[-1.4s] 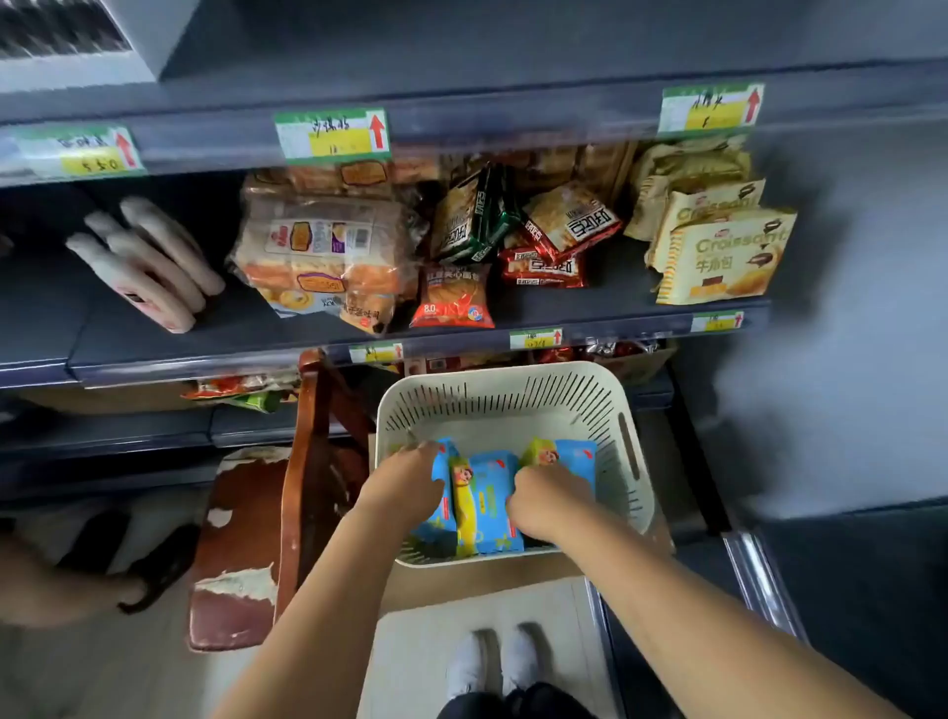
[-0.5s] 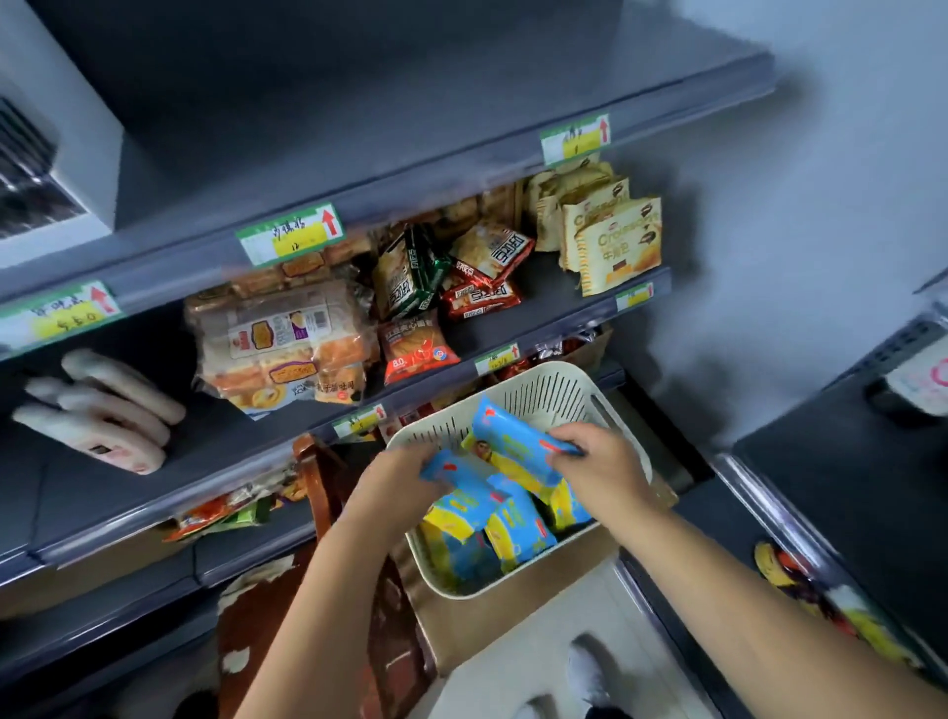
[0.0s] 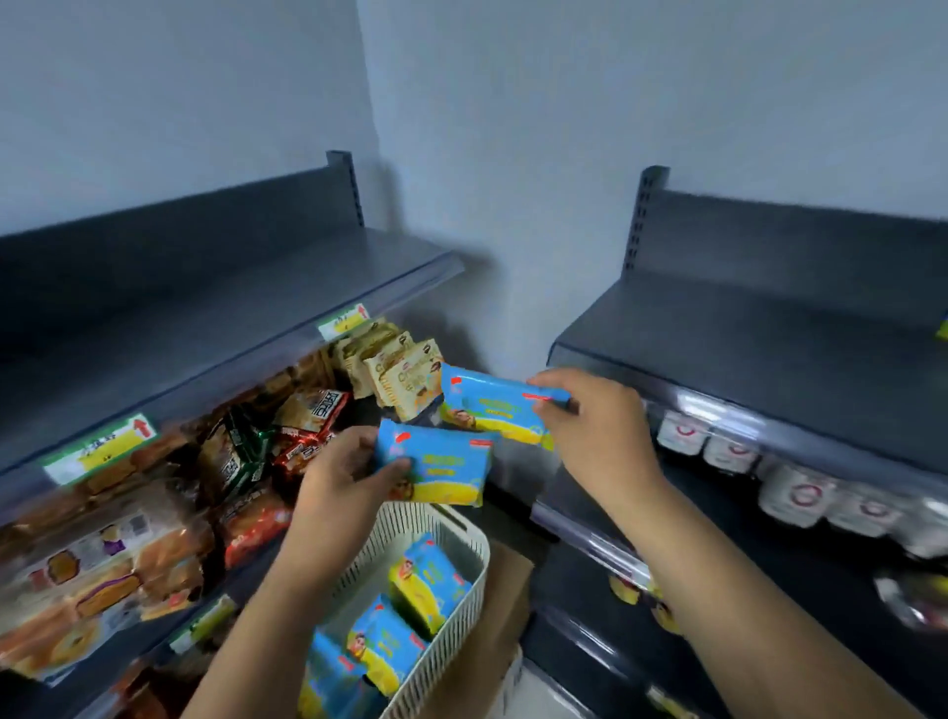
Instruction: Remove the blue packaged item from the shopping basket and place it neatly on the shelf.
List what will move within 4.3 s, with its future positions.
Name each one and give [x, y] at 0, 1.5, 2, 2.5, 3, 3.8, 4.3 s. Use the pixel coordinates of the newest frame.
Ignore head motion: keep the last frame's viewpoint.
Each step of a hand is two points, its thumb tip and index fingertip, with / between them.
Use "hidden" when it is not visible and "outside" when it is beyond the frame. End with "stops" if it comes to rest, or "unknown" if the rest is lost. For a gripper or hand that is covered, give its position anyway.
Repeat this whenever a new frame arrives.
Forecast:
blue and yellow wipes pack: [434, 463] outside outside outside outside outside outside
blue and yellow wipes pack: [501, 405] outside outside outside outside outside outside
left hand: [406, 467]/[405, 453] outside outside outside outside outside [856, 248]/[795, 222]
right hand: [543, 407]/[528, 385] outside outside outside outside outside [908, 229]/[915, 198]

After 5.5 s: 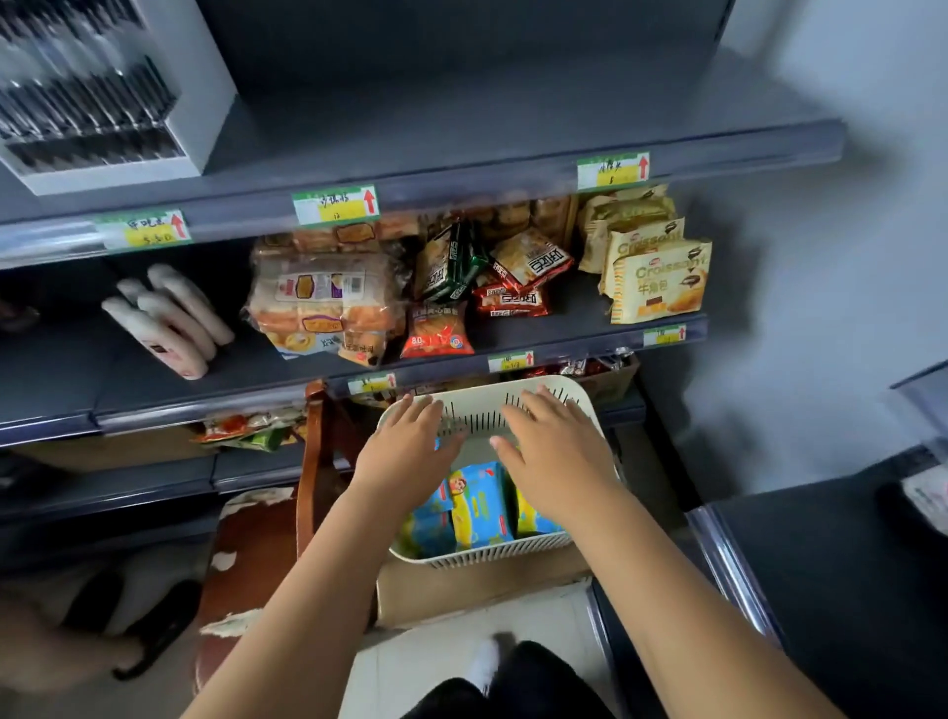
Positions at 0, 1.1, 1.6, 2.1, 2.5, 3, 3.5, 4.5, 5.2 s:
blue and yellow wipes pack: [431, 511] [424, 508] [420, 447] [467, 386] [710, 490] hidden hidden hidden hidden
blue and yellow wipes pack: [480, 504] [473, 507] [474, 459] [573, 370] [933, 524] hidden hidden hidden hidden
left hand: [462, 429]/[438, 395] [435, 488]/[426, 450] [409, 442]/[400, 432] [446, 368]/[442, 357] [653, 424]/[651, 407] unknown
right hand: [497, 431]/[503, 406] [482, 497]/[483, 475] [488, 466]/[496, 466] [594, 407]/[598, 389] outside unknown

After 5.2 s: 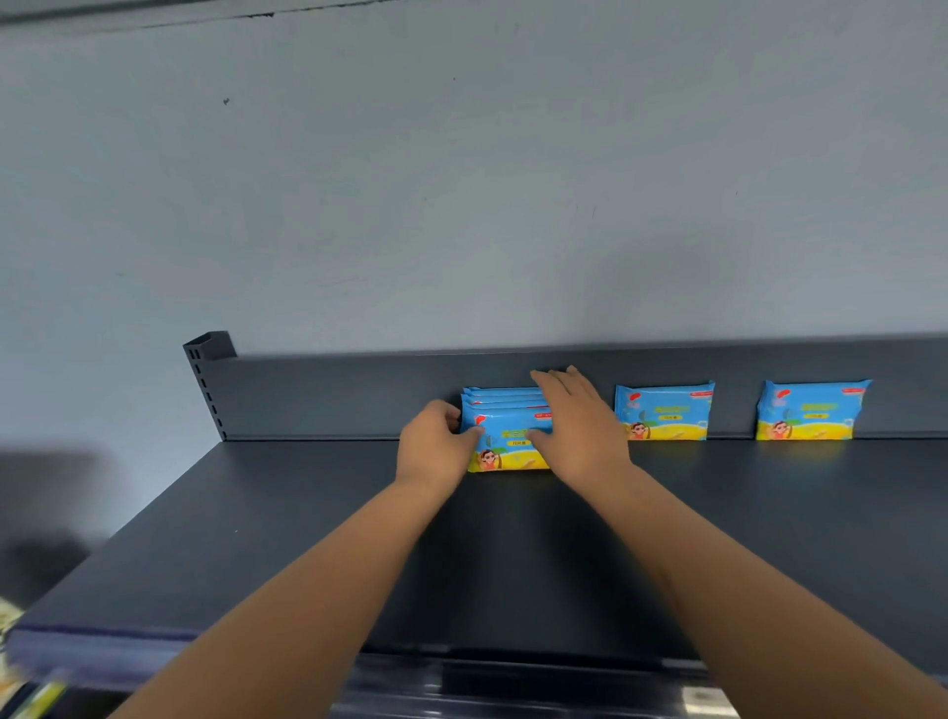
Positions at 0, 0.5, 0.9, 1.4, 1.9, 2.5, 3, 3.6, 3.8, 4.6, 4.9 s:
blue and yellow wipes pack: outside outside outside outside outside outside outside outside outside outside [339, 559]
blue and yellow wipes pack: outside outside outside outside outside outside outside outside outside [220, 588] [470, 458]
left hand: [478, 426]/[460, 415] [441, 426]/[397, 398] [159, 584]/[84, 559] outside outside outside outside outside outside outside [301, 583]/[280, 578]
right hand: [531, 428]/[539, 368] [468, 420]/[492, 365] [191, 554]/[230, 473] outside outside outside outside outside outside [283, 572]/[272, 536] [520, 455]/[516, 423]

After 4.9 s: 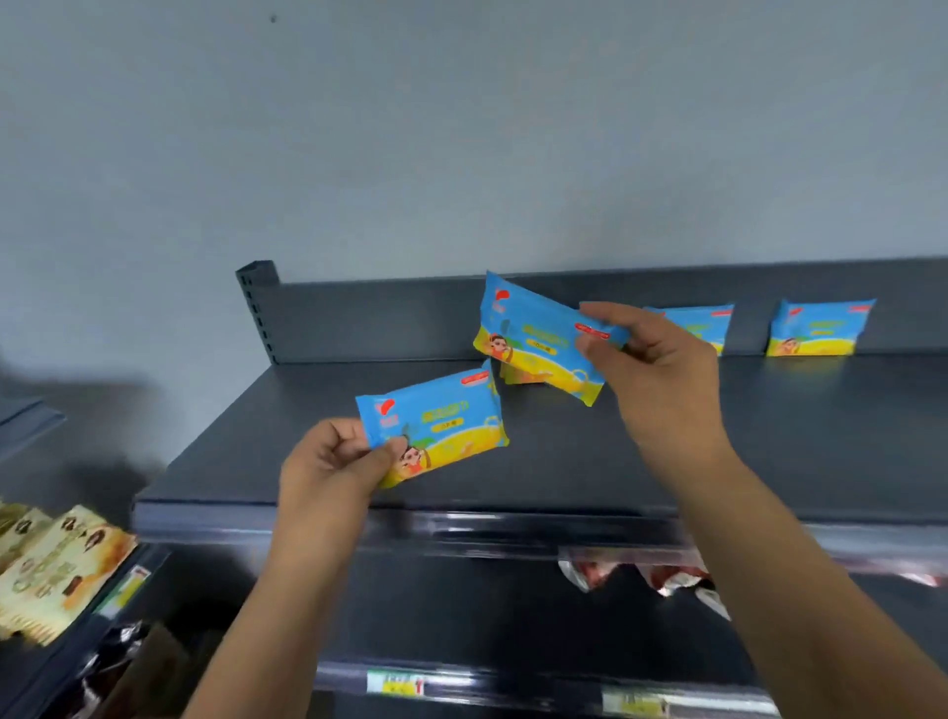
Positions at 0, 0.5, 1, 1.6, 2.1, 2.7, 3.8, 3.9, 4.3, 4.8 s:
blue and yellow wipes pack: [434, 422] [559, 369] [550, 359] [543, 335] [550, 334] hidden hidden hidden hidden hidden
blue and yellow wipes pack: [545, 338] [601, 290] [568, 310] [550, 371] [547, 380] [570, 367] stops
left hand: [399, 446]/[383, 441] [532, 378]/[522, 369] [522, 364]/[512, 357] [536, 382]/[517, 358] [536, 364]/[517, 359] [463, 313]/[425, 284] outside outside outside outside
right hand: [585, 337]/[584, 309] [654, 277]/[654, 254] [614, 285]/[604, 265] [573, 335]/[573, 325] [577, 342]/[573, 318] [481, 295]/[493, 265] outside outside outside outside

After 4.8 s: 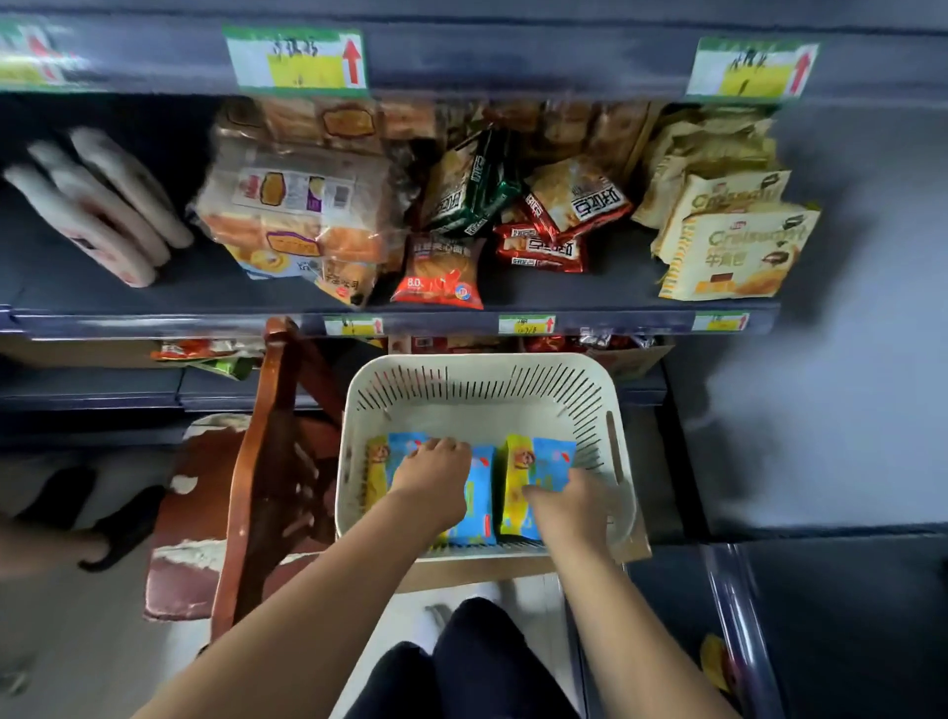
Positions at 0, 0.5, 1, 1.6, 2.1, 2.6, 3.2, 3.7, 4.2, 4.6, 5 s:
blue and yellow wipes pack: [471, 494] [470, 489] [470, 430] [545, 415] hidden hidden hidden hidden hidden hidden hidden
blue and yellow wipes pack: [538, 483] [535, 482] [589, 423] [808, 409] hidden hidden hidden hidden hidden hidden hidden
left hand: [445, 493]/[460, 457] [475, 481]/[465, 445] [451, 426]/[445, 408] [494, 397]/[503, 370] outside unknown
right hand: [519, 490]/[541, 489] [535, 480]/[554, 498] [591, 445]/[585, 421] [765, 490]/[830, 409] unknown

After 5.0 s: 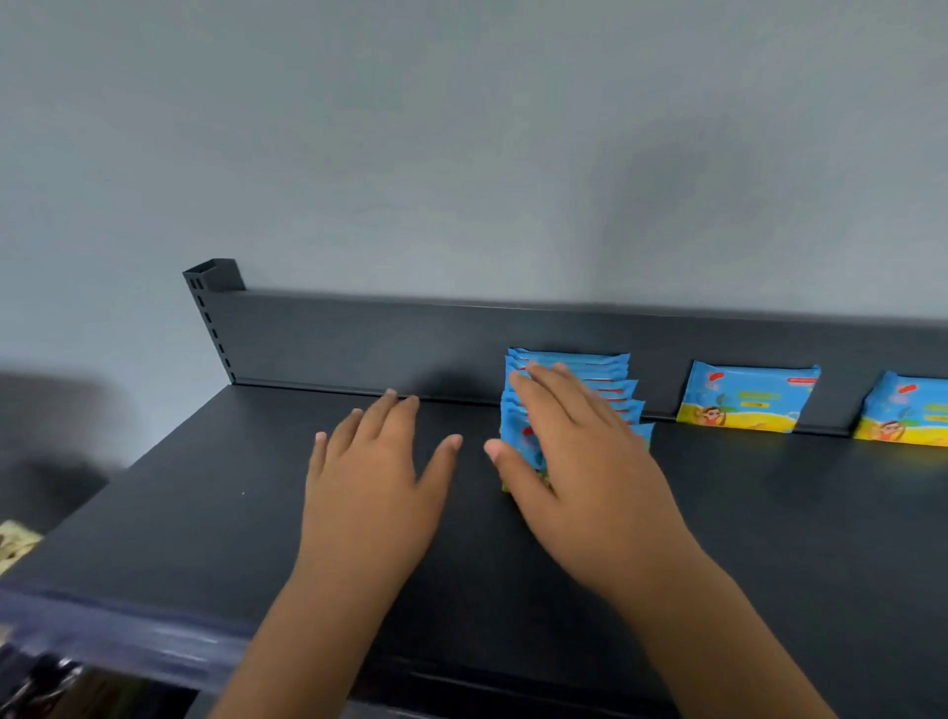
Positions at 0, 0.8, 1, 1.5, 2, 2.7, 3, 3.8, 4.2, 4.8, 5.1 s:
blue and yellow wipes pack: outside outside outside outside outside outside outside outside outside [431, 644] [631, 582]
blue and yellow wipes pack: outside outside outside outside outside outside outside outside outside [584, 501] [787, 489]
left hand: [453, 439]/[413, 399] outside outside outside outside outside outside outside outside [357, 671]/[360, 662] [552, 596]/[557, 586]
right hand: [497, 437]/[516, 370] outside outside outside outside outside outside outside [1, 619]/outside [638, 526]/[627, 484] [847, 513]/[854, 484]

